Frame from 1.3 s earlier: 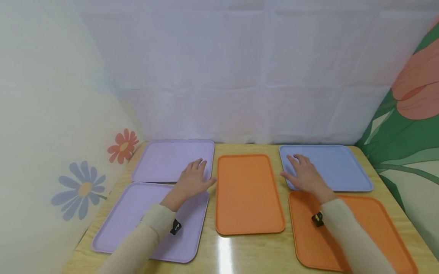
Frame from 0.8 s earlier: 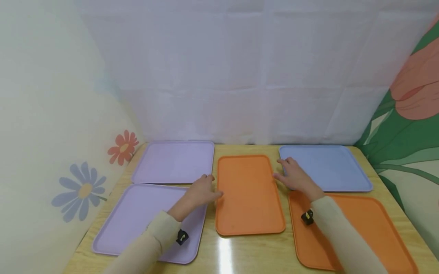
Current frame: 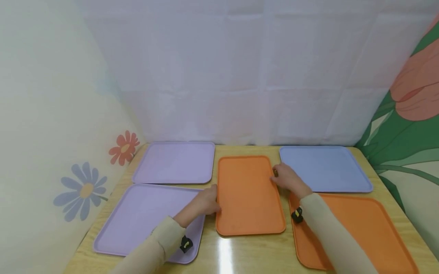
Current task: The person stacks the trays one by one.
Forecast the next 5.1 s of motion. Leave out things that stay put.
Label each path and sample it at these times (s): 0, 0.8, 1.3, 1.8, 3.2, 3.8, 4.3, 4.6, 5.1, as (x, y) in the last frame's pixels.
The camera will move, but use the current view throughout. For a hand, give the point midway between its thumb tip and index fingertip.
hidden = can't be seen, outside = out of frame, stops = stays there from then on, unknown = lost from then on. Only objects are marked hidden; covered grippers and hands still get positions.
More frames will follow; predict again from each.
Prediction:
purple tray: (153, 221) (153, 221) (153, 221) (160, 221) (157, 221) (164, 206) (194, 190) (212, 188) (228, 192)
left hand: (204, 197) (186, 186) (124, 192) (115, 195) (107, 195) (112, 180) (136, 173) (151, 172) (168, 176)

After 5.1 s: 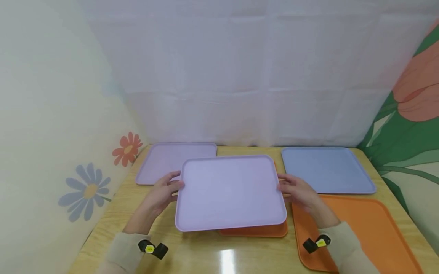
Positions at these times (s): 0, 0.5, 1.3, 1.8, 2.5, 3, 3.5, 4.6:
purple tray: (230, 192) (244, 194) (249, 176) (248, 168) (251, 171) (250, 183) (251, 194) (250, 192)
left hand: (171, 176) (183, 181) (191, 176) (195, 177) (203, 184) (200, 179) (204, 178) (204, 181)
right hand: (261, 179) (271, 178) (281, 172) (267, 176) (269, 175) (272, 176) (269, 180) (264, 177)

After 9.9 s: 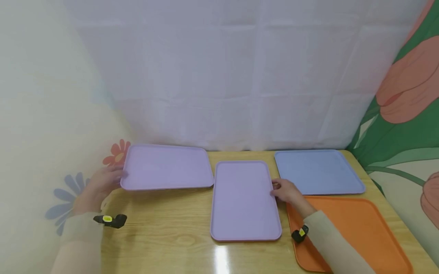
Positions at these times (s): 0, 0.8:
purple tray: (168, 167) (183, 160)
left hand: (116, 168) (133, 163)
right hand: (257, 186) (261, 178)

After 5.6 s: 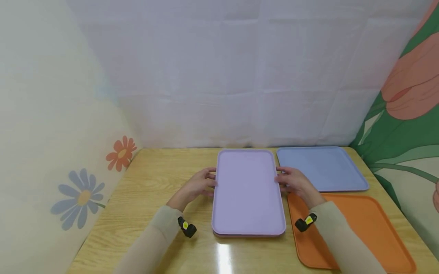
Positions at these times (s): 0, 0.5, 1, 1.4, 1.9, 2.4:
right hand: (260, 173) (259, 174) (257, 175) (257, 177) (258, 178) (269, 172)

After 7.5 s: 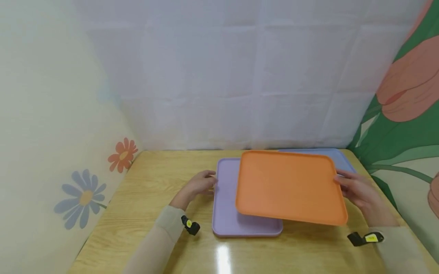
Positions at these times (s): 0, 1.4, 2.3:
orange tray: (290, 186) (257, 179) (254, 162)
right hand: (317, 172) (288, 166) (268, 168)

